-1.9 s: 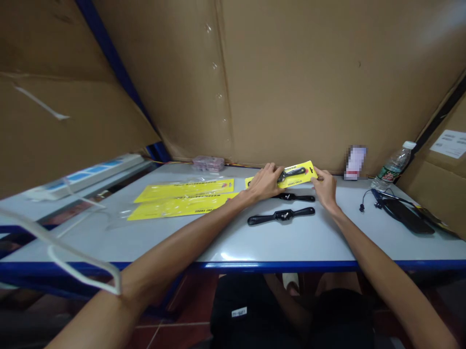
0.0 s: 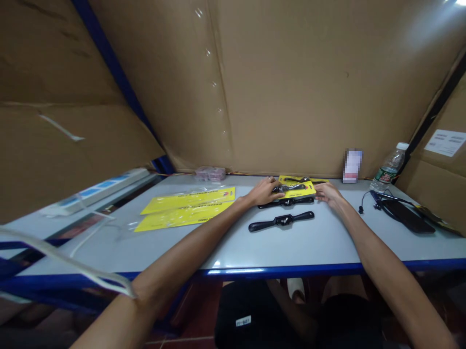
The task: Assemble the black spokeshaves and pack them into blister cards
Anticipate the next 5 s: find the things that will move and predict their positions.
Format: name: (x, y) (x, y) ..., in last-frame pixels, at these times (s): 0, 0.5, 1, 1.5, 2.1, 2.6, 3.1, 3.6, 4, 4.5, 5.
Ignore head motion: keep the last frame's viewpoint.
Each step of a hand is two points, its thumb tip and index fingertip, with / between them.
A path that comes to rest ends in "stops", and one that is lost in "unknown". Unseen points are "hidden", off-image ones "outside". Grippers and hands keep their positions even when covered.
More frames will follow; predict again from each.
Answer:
black spokeshave: (287, 202) (298, 212) stops
left hand: (284, 195)/(283, 187) (294, 198)/(288, 192) (290, 196)/(286, 183) (288, 195)/(283, 181) (286, 194)/(283, 188) (287, 192)/(282, 184) (285, 191)/(281, 184) (284, 191)/(280, 183) (284, 192)/(279, 185) (286, 193)/(284, 192) (288, 195)/(286, 195)
right hand: (311, 189)/(313, 188) (321, 190)/(321, 188) (319, 175)/(318, 176) (317, 175)/(317, 177) (317, 183)/(317, 183) (315, 173)/(316, 175) (314, 172)/(315, 174) (313, 169)/(315, 175) (311, 177)/(314, 181) (309, 191)/(313, 191) (314, 196)/(318, 197)

